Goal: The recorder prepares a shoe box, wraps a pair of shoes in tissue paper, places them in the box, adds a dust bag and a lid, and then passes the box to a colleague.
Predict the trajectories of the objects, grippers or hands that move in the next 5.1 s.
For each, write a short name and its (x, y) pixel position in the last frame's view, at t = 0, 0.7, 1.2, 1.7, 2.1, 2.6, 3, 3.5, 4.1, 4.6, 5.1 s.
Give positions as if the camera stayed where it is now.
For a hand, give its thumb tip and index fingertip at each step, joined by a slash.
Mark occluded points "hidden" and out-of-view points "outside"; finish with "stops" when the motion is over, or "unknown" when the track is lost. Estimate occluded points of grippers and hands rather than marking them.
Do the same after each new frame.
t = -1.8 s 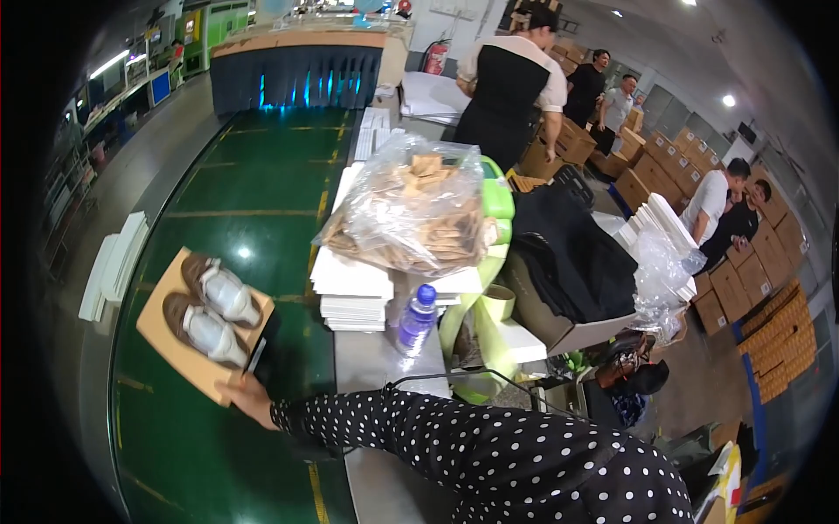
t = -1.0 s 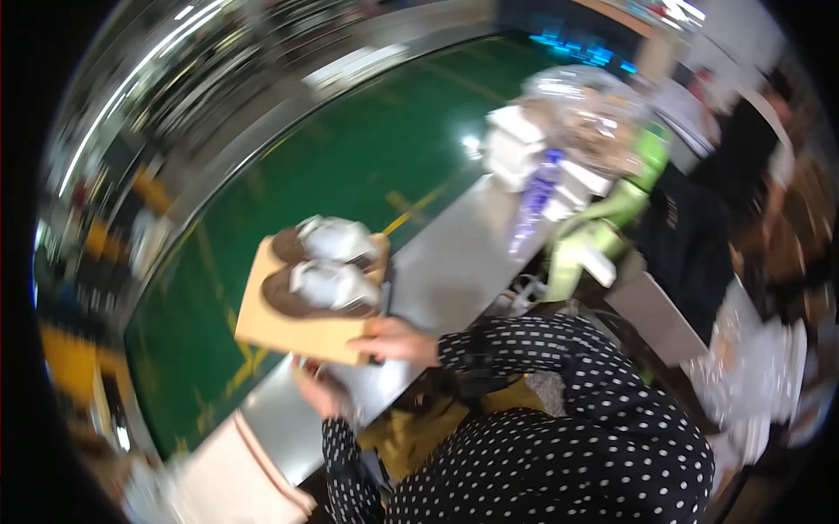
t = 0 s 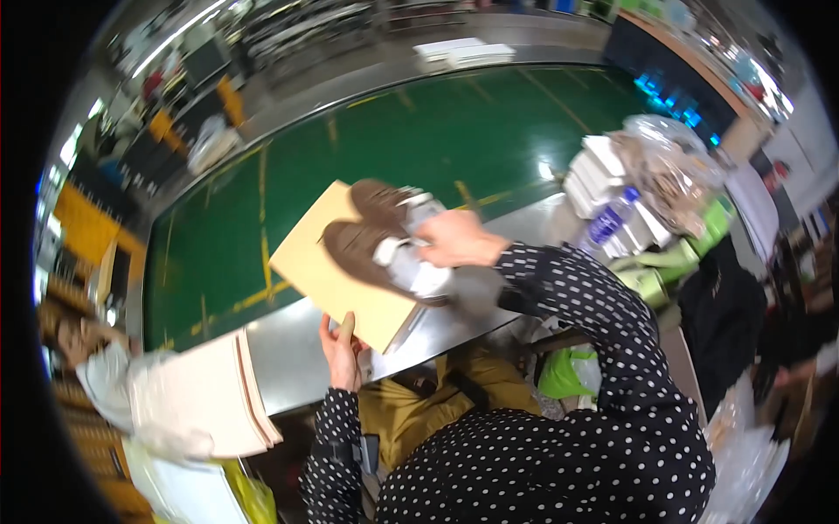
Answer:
tan TWINSET box lid: (343, 272) (355, 297) (353, 292) (349, 295) (352, 293) (331, 288) (326, 289) (237, 312) (230, 370) (260, 348) (265, 350)
black shoe box base with white interior: (404, 330) hidden hidden hidden hidden (412, 304) (394, 279) (355, 294) (369, 291) (360, 299) (363, 298)
pair of brown sneakers: (389, 240) (495, 236) (508, 210) (488, 249) stops
light green sticker strip: (649, 269) (649, 269) (649, 269) (649, 269) (649, 269) (649, 269) (649, 269) (649, 269) (649, 269) (649, 269) (626, 280)
left hand: (349, 318)/(332, 314) (306, 342)/(306, 331) (370, 369)/(336, 330) (375, 379)/(355, 331) (380, 372)/(357, 328) (358, 377)/(331, 324) (354, 374)/(324, 329) (280, 382)/(256, 364) (165, 324)/(169, 310) (289, 363)/(283, 338) (280, 343)/(267, 331)
right hand: (427, 255)/(435, 247) (520, 247)/(526, 252) (531, 231)/(521, 230) (500, 262)/(508, 256) (425, 287)/(418, 294) (394, 281)/(384, 291) (398, 288)/(387, 295) (420, 307)/(422, 289) (437, 299)/(437, 285) (449, 313)/(453, 308) (569, 323)/(572, 312)

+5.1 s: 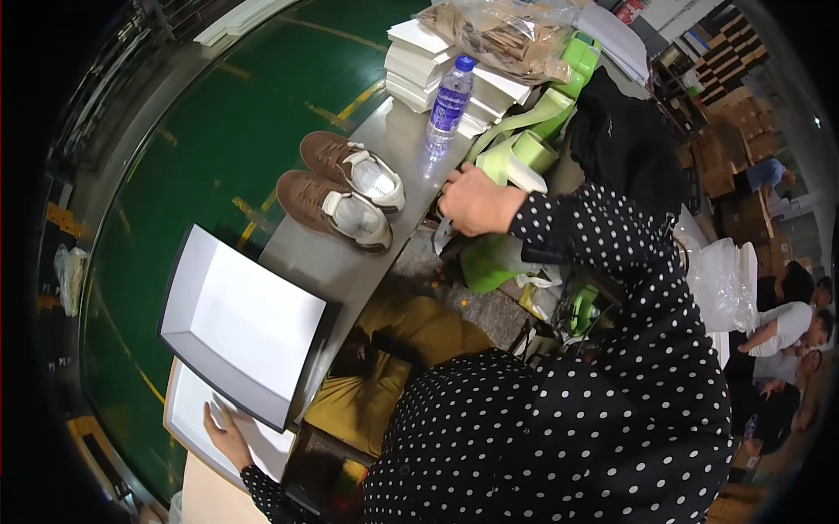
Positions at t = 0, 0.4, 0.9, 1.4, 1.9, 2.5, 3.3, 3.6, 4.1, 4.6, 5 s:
black shoe box base with white interior: (243, 327) (243, 327) (243, 327) (243, 327) (243, 327) (243, 327) (243, 327) (239, 330) (236, 336) (231, 340) (226, 345)
light green sticker strip: (501, 155) (487, 177) (457, 213) (460, 198) (443, 264) (420, 266) (449, 286) stops
small green square sticker: hidden hidden hidden hidden (385, 332) (367, 323) (233, 423) (234, 418) stops
left hand: (221, 411)/(206, 407) (221, 378)/(207, 362) (392, 286)/(398, 266) (420, 279)/(380, 233) (380, 317)/(382, 310) (351, 333)/(346, 321) (227, 437)/(226, 434) (231, 428)/(229, 428) (232, 430)/(225, 431) (226, 424)/(228, 432) (238, 411)/(223, 432)
right hand: (458, 227)/(456, 214) (469, 255)/(459, 251) (436, 180)/(424, 185) (434, 156)/(421, 160) (390, 278)/(381, 267) (363, 307)/(372, 291) (291, 278)/(284, 263) (275, 284)/(259, 258) (277, 284)/(263, 264) (275, 283)/(267, 269) (273, 284)/(266, 275)

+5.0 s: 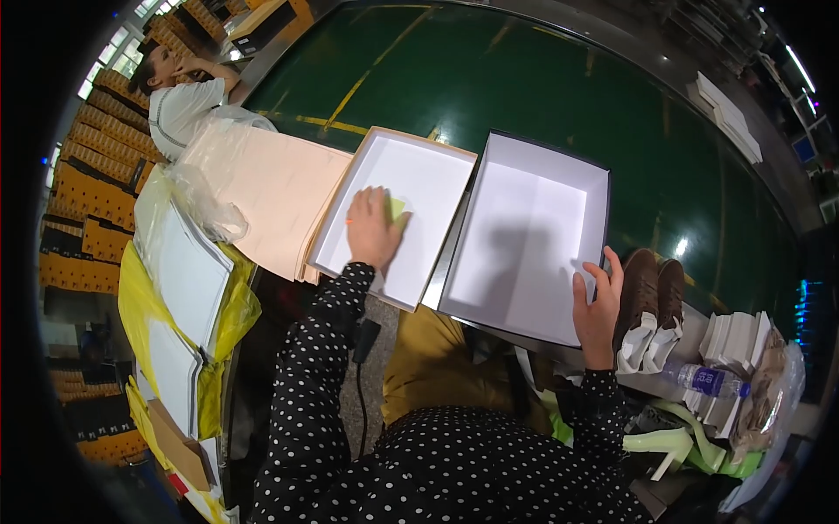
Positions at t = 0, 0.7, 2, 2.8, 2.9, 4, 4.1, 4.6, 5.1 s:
pink tissue paper sheet: hidden (270, 192) (268, 192) (505, 223) (506, 214) (619, 286) (613, 285) (591, 263) (597, 266)
left hand: (409, 218)/(377, 196) (398, 201)/(377, 180) (253, 192)/(263, 196) (562, 303)/(578, 260) (549, 287)/(562, 243) (570, 211)/(566, 174) (560, 206)/(552, 172) unknown
right hand: (581, 277)/(587, 267) (586, 279)/(591, 269) (590, 281)/(594, 273) (637, 255)/(632, 242) (649, 257)/(644, 246) (703, 299)/(700, 307) (703, 299)/(700, 306) (687, 299)/(686, 306) (688, 296)/(686, 304)

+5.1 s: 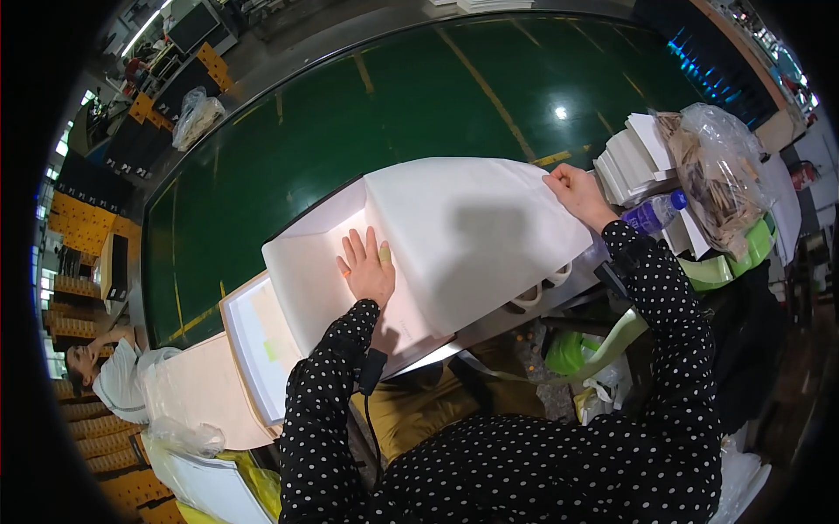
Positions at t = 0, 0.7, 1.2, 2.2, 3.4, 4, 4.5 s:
pink tissue paper sheet: (419, 255) (379, 270) (274, 382) stops
white tissue paper sheet: hidden hidden (218, 506) (213, 498) (299, 474) (346, 517) (395, 513)
left hand: (384, 247)/(367, 230) (381, 238)/(358, 219) (224, 456)/(217, 457) (210, 499)/(211, 496) (272, 489)/(277, 486) outside outside
right hand: (546, 179)/(554, 184) (552, 159)/(558, 161) (545, 103)/(559, 115) (265, 271)/(281, 262) (245, 443)/(269, 440) (306, 449)/(326, 421) (341, 470)/(338, 460)

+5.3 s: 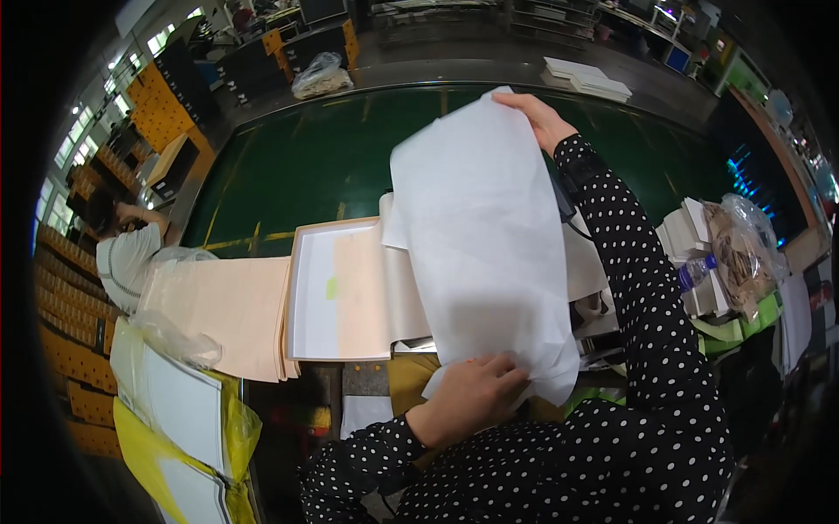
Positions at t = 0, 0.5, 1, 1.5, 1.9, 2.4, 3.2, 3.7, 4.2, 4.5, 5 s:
white tissue paper sheet: (485, 242) (468, 247) (466, 255) (428, 225) (472, 262) (440, 241) (468, 234) (460, 225) (456, 238) (451, 243) (451, 260)
left hand: (521, 393)/(523, 377) (509, 385)/(510, 372) (492, 401)/(505, 384) (505, 393)/(513, 379) (504, 404)/(515, 387) (505, 395)/(516, 378) (506, 406)/(519, 388) (478, 386)/(486, 370) (501, 238)/(489, 206) (491, 277)/(481, 243) (481, 265)/(468, 243)
right hand: (495, 94)/(487, 101) (415, 95)/(410, 100) (465, 134)/(460, 141) (379, 149)/(355, 130) (464, 137)/(462, 148) (337, 158)/(323, 143) (466, 143)/(465, 149) (478, 142)/(479, 145) (478, 153)/(478, 157) (478, 161)/(479, 166) (476, 165)/(480, 170)

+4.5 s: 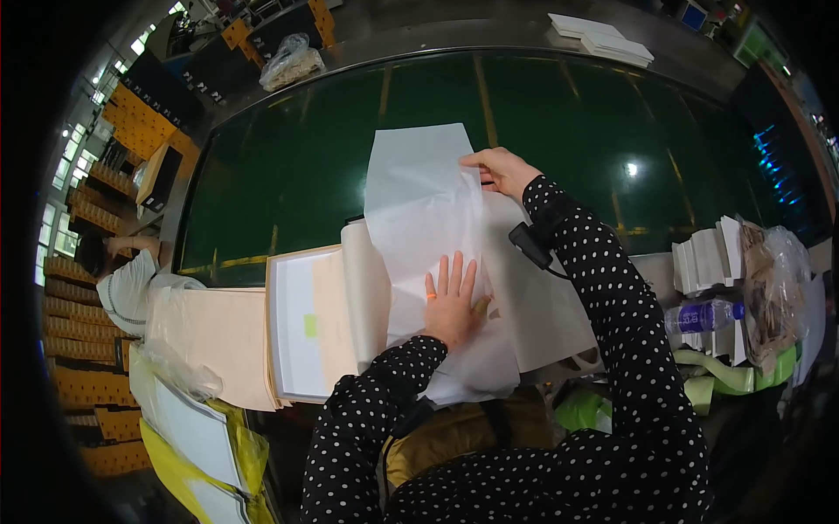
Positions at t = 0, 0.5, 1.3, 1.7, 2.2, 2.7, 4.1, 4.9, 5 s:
white tissue paper sheet: (435, 262) (436, 282) (432, 283) (431, 288) (429, 293) (432, 310) (451, 308) stops
left hand: (483, 300)/(470, 262) (469, 292)/(455, 263) (453, 285)/(440, 251) (426, 247)/(415, 227) (373, 213)/(373, 204) (397, 261)/(398, 231) (227, 506)/(224, 515) (216, 517)/(217, 518) (220, 522)/(220, 522)
right hand: (462, 163)/(464, 166) (463, 164)/(468, 168) (465, 162)/(468, 167) (466, 163)/(474, 169) (455, 198)/(467, 196) (479, 216)/(489, 208) (546, 381)/(548, 370) (470, 383)/(478, 369) (457, 388)/(464, 372)

